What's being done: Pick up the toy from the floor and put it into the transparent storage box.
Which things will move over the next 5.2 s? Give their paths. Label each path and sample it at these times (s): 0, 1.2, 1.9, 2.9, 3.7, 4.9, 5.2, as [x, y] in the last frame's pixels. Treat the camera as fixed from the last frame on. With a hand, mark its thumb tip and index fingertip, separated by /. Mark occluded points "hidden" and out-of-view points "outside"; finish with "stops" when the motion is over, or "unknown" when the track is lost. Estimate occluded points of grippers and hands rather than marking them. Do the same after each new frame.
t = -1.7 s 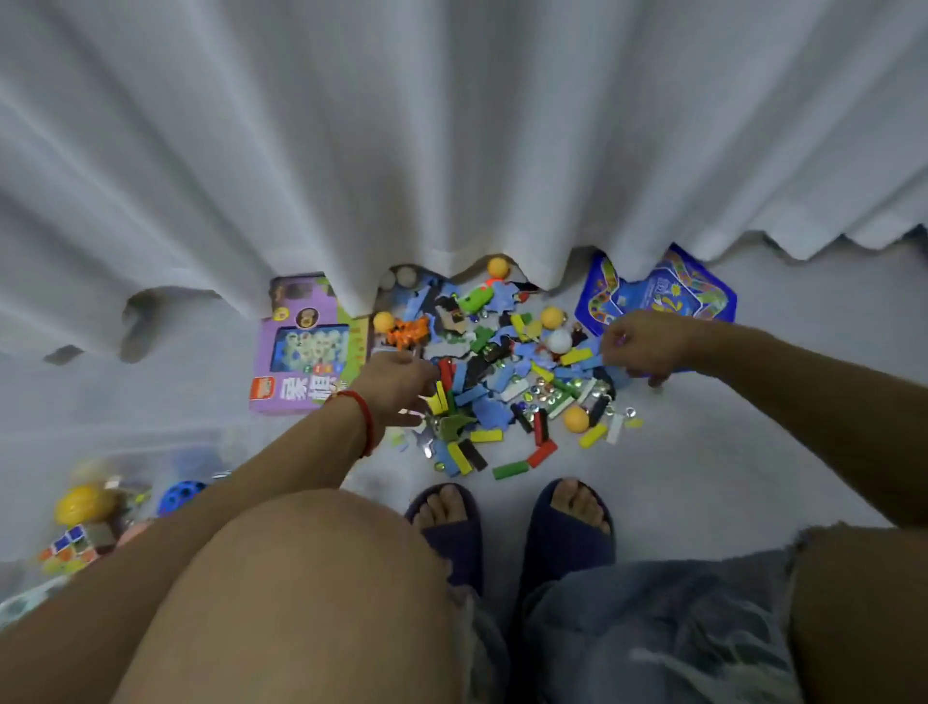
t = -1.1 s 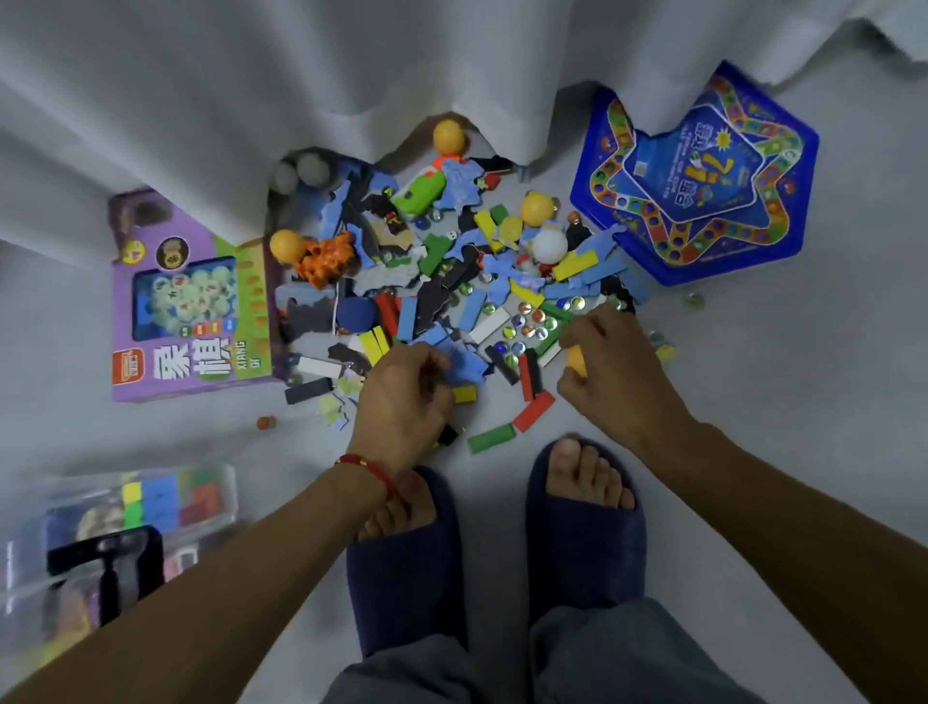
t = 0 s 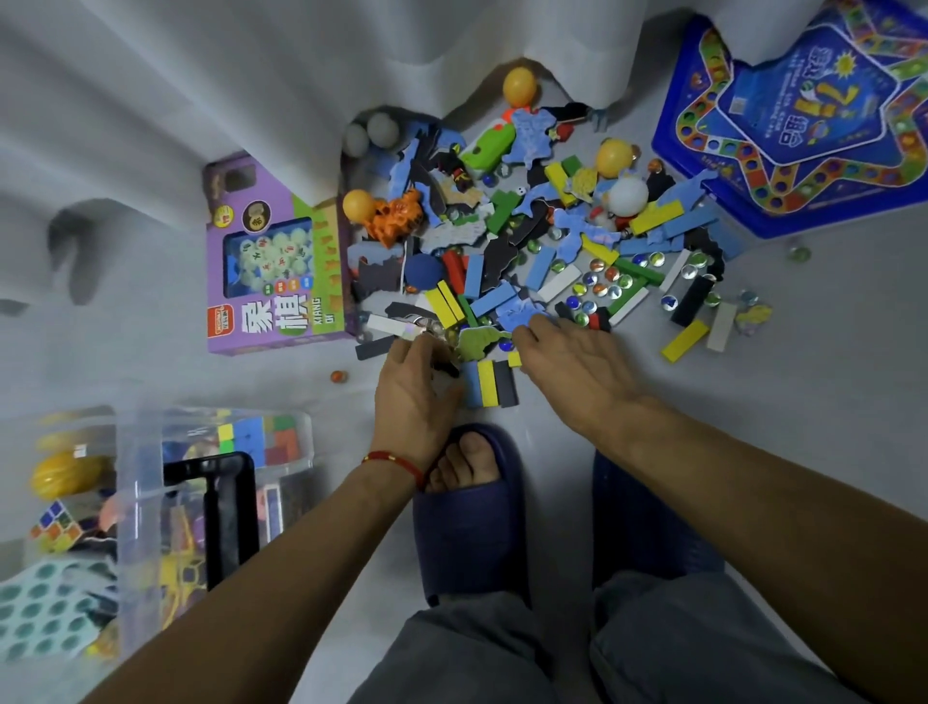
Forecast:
orange ball with toy blocks: hidden hidden [617, 411] [146, 536] stops
blue and yellow blocks: [483, 383] [481, 376] [479, 397] outside hidden hidden hidden
dark puzzle pieces and blocks: hidden hidden hidden hidden [703, 248] [712, 204] [814, 211]
left hand: [459, 381]/[450, 357] [509, 384]/[452, 360] [488, 368]/[479, 397] outside [475, 356]/[457, 333] [583, 256]/[590, 223] [585, 252]/[588, 221]
right hand: [560, 376]/[537, 348] [502, 396]/[510, 350] [562, 377]/[560, 373] outside [618, 347]/[643, 278] [697, 225]/[714, 186] [810, 211]/[804, 185]

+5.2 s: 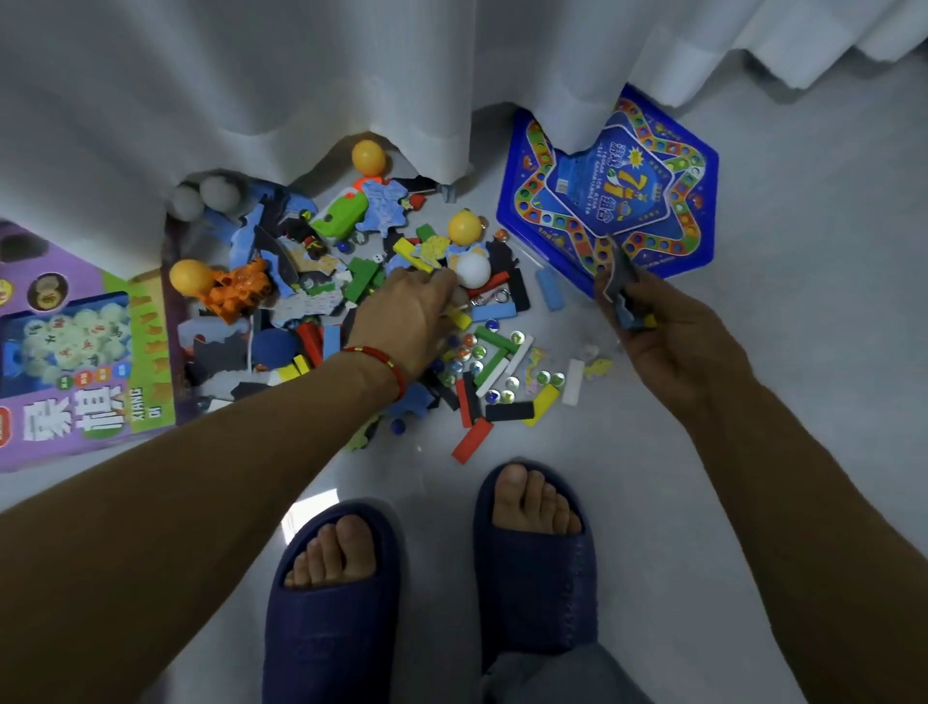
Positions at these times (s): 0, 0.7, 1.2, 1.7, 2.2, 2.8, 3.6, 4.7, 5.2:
dark puzzle pieces and blocks: [625, 287] [669, 321] [640, 302] [632, 359] [163, 608] hidden hidden hidden hidden
small blue puzzle piece: hidden hidden [524, 324] [512, 378] [268, 573] hidden hidden hidden hidden
black and yellow blocks with marbles: [525, 408] [525, 408] [525, 408] [525, 408] [525, 408] [525, 408] [525, 408] [492, 382] [488, 388]
left hand: [448, 319]/[447, 288] [525, 328]/[534, 306] [540, 341]/[549, 322] [535, 323]/[547, 335] [193, 424]/[316, 388] unknown
right hand: [624, 285]/[618, 261] [654, 323]/[671, 314] [623, 301]/[639, 289] [621, 365]/[631, 347] [204, 500]/[192, 447] unknown

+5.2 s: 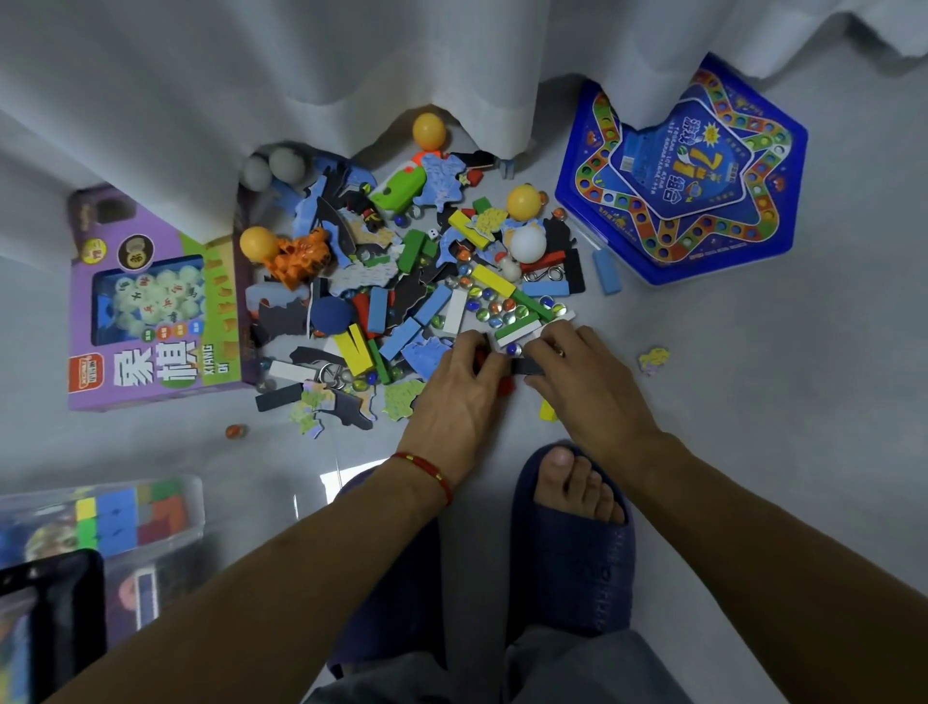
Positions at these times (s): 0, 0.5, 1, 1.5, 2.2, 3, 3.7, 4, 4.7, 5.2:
red and black blocks: [502, 380] [500, 377] [490, 366] [520, 369] [515, 389] [516, 382] [495, 421] [291, 439] [104, 599] outside
black and yellow blocks with marbles: [532, 369] [555, 356] [643, 372] [699, 375] [693, 341] [689, 371] [685, 401] [577, 471] hidden hidden
left hand: [504, 385]/[495, 360] [499, 379]/[495, 355] [518, 363]/[503, 352] [512, 343]/[572, 350] [526, 353]/[581, 357] [532, 349]/[571, 355] [489, 402]/[541, 405] outside/[120, 503] unknown
right hand: [533, 387]/[537, 358] [555, 362]/[549, 339] [631, 359]/[619, 346] [701, 312]/[675, 333] [725, 287]/[728, 296] [643, 355]/[645, 351] [671, 369]/[674, 378] [436, 440]/[432, 445] unknown

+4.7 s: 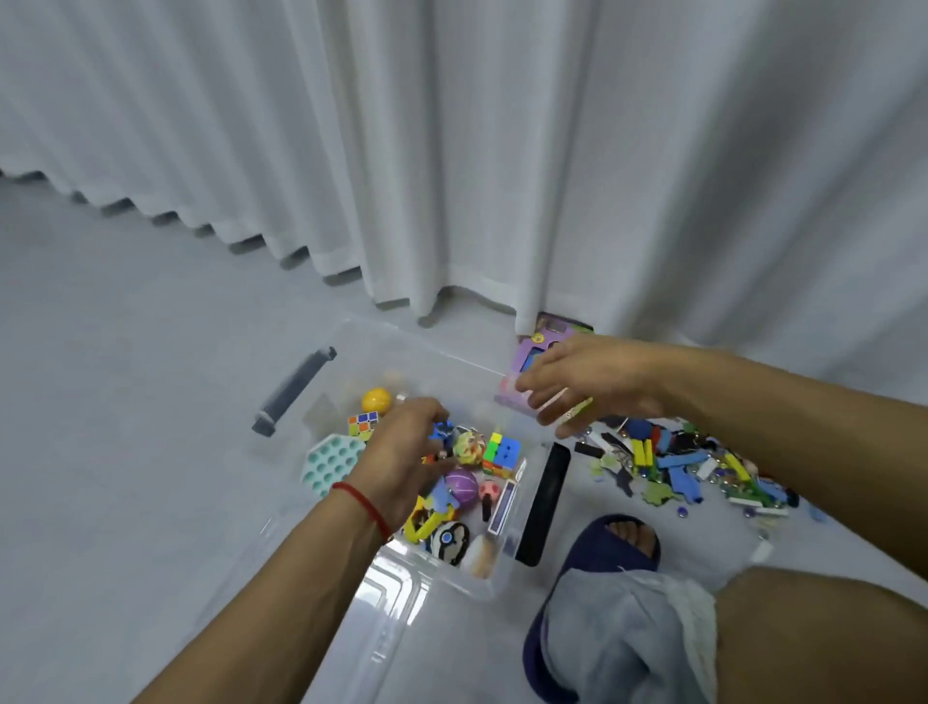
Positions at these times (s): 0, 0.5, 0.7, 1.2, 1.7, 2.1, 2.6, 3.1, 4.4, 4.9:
red and black blocks: [476, 482] [386, 489] stops
yellow blocks: [642, 451] [642, 451] [642, 451] [647, 449] [653, 451] [664, 460] [659, 457] [647, 418] [431, 409] hidden
blue block: [673, 461] [673, 461] [673, 461] [673, 461] [673, 460] [700, 452] [668, 475] hidden hidden hidden
large blue puzzle piece: [684, 485] [684, 485] [684, 485] [684, 485] [684, 485] [684, 485] [696, 514] [681, 522] [531, 388] [480, 427]
orange toy tiger: [636, 393] [636, 393] [636, 393] [636, 393] [636, 393] [636, 393] [636, 393] [636, 393] [476, 416] [496, 513]
left hand: [445, 412]/[447, 415] [661, 458]/[665, 452] [666, 467]/[658, 457] [655, 459]/[641, 433] [665, 462]/[650, 437] [662, 447]/[681, 447] [672, 459]/[680, 456] [670, 416]/[658, 414] [472, 398]/[474, 428] [534, 403]/[542, 402]
right hand: [523, 387]/[524, 392] [773, 492]/[770, 485] [711, 508]/[709, 471] [671, 478]/[679, 446] [683, 484]/[684, 456] [710, 466]/[709, 458] [699, 516]/[705, 496] [689, 526]/[698, 495] [561, 386]/[541, 378] [694, 395]/[688, 402]

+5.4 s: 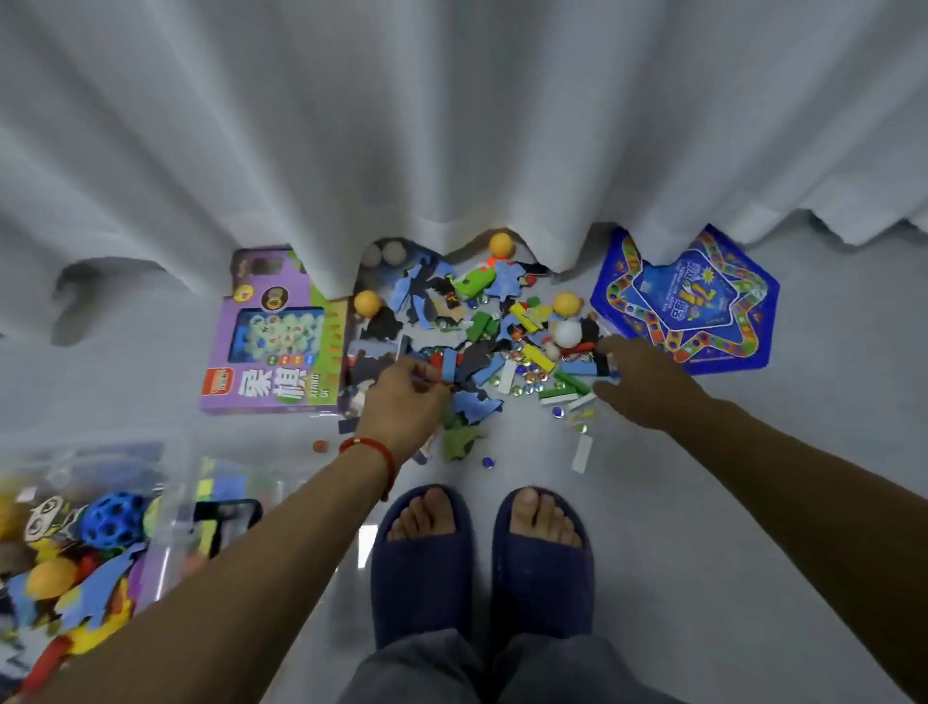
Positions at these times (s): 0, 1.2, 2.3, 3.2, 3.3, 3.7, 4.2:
orange ball: [367, 303] [247, 403] [7, 560] stops
yellow ball: [567, 305] [426, 325] outside stops
white ball: [567, 334] [464, 351] outside hidden hidden hidden hidden
handful of blocks and puzzle pieces: [442, 364] [442, 364] [442, 364] [449, 357] [454, 359] [474, 357] [472, 357]
handful of green, yellow and white blocks: [558, 380] [558, 380] [558, 380] [535, 370] [531, 371] [521, 377] hidden
left hand: [440, 386]/[441, 377] [211, 416]/[199, 424] [402, 456]/[392, 423] [454, 376]/[436, 344] [467, 377]/[448, 340] [490, 378]/[472, 337] [460, 375]/[467, 353]
right hand: [592, 389]/[601, 360] [379, 314]/[404, 347] [578, 448]/[593, 405] [521, 393]/[552, 337] [519, 394]/[544, 340] [513, 400]/[522, 342] [511, 400]/[514, 350]

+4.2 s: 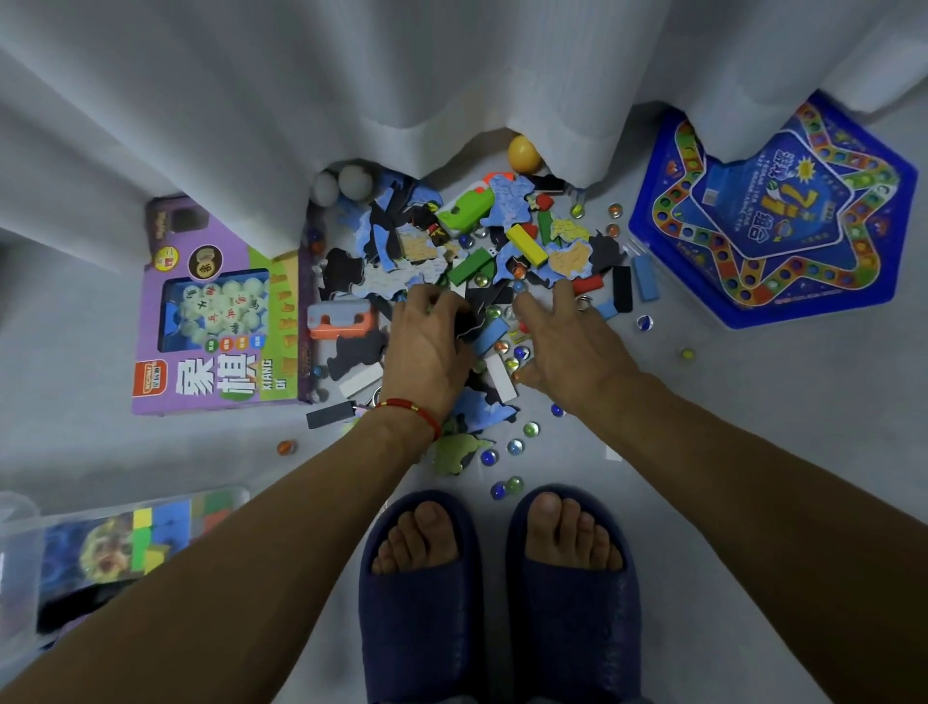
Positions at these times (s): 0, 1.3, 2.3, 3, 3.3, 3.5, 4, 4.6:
handful of blocks and puzzle pieces: [467, 319] outside hidden outside hidden hidden hidden hidden
handful of green, yellow and white blocks: hidden [53, 409] outside outside outside hidden hidden hidden
glass marbles: hidden hidden hidden [633, 465] [633, 465] [635, 461] [639, 451] [744, 445]
blue and green glass marbles: hidden hidden hidden [487, 466] [487, 466] [489, 461] [494, 448] [500, 433]
left hand: [451, 346]/[459, 316] outside outside [420, 523]/[422, 506] [440, 468]/[441, 445] [508, 490]/[519, 457] [504, 463]/[528, 424] [499, 412]/[517, 413]

